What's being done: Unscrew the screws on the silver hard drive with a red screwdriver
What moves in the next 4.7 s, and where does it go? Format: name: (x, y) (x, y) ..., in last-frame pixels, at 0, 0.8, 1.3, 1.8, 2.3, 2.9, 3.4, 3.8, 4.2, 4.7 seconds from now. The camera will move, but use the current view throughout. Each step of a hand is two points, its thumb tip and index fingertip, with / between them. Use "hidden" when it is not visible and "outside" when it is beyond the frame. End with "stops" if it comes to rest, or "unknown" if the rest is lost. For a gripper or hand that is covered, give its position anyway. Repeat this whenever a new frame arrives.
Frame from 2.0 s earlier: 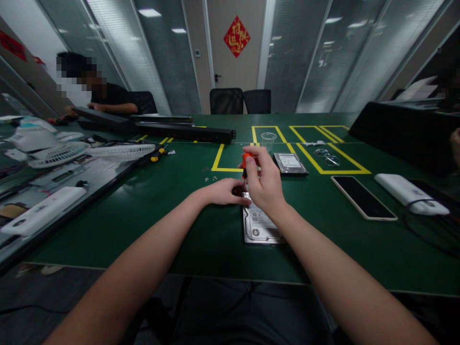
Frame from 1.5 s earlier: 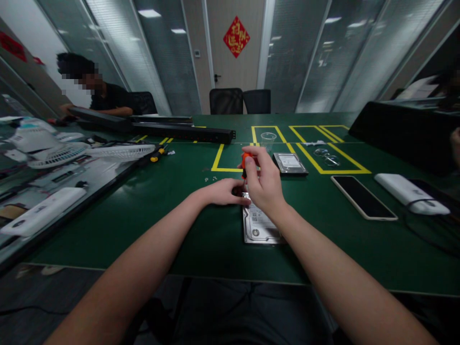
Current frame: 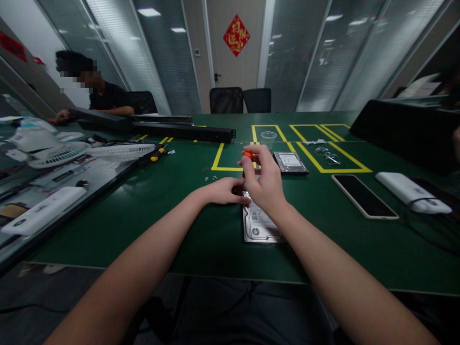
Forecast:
red screwdriver: (246, 163) (247, 164) (245, 166) (247, 165) (250, 163) (249, 164) (255, 162) (281, 129) (283, 190) (269, 194)
right hand: (244, 158)/(242, 153) (241, 161)/(239, 152) (250, 157)/(238, 150) (245, 157)/(242, 152) (245, 157)/(244, 153) (246, 155)/(246, 151) (260, 147)/(259, 142) (289, 111)/(282, 111) (276, 210)/(269, 188) (261, 215)/(261, 195)

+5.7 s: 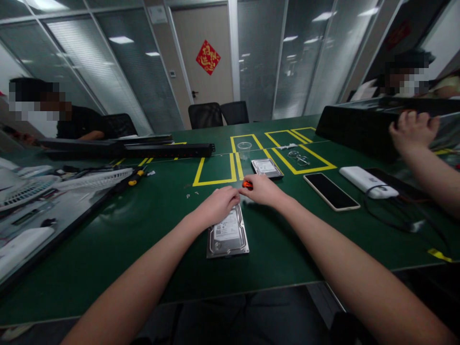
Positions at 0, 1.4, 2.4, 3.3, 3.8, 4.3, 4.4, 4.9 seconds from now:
red screwdriver: (247, 185) (246, 187) (246, 186) (251, 160) (254, 168) (252, 164) (250, 161) (254, 155)
silver hard drive: (227, 229) (228, 229) (227, 228) (224, 228) (221, 228) (224, 226) (225, 223) (227, 216)
left hand: (239, 199)/(237, 204) (240, 201)/(237, 202) (239, 202)/(238, 203) (212, 221)/(213, 202) (226, 228)/(217, 210) (244, 257)/(252, 234) (246, 253)/(253, 230) (232, 211)/(230, 182)
right hand: (240, 190)/(246, 191) (240, 192)/(245, 194) (241, 192)/(244, 193) (249, 143)/(248, 145) (260, 150)/(257, 150) (256, 146)/(254, 148) (252, 142)/(251, 145) (259, 142)/(258, 142)

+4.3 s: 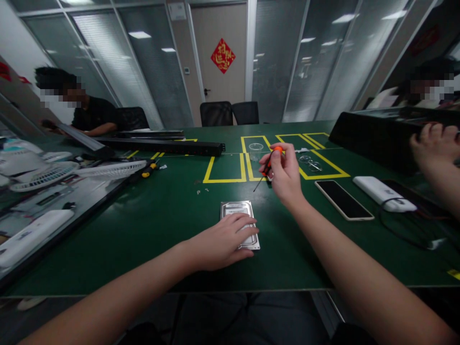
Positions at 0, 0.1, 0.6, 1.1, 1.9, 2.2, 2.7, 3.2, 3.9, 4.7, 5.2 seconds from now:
red screwdriver: (268, 166) (266, 162) (270, 156) (268, 169) (263, 171) (263, 171) stops
left hand: (253, 256)/(261, 234) (256, 252)/(262, 231) (244, 210)/(242, 182) (236, 211)/(233, 199) stops
right hand: (275, 148)/(271, 149) (272, 144)/(268, 146) (277, 145)/(275, 144) (274, 154)/(271, 152) (269, 158)/(265, 155) (269, 158)/(265, 155) (266, 160)/(261, 151) stops

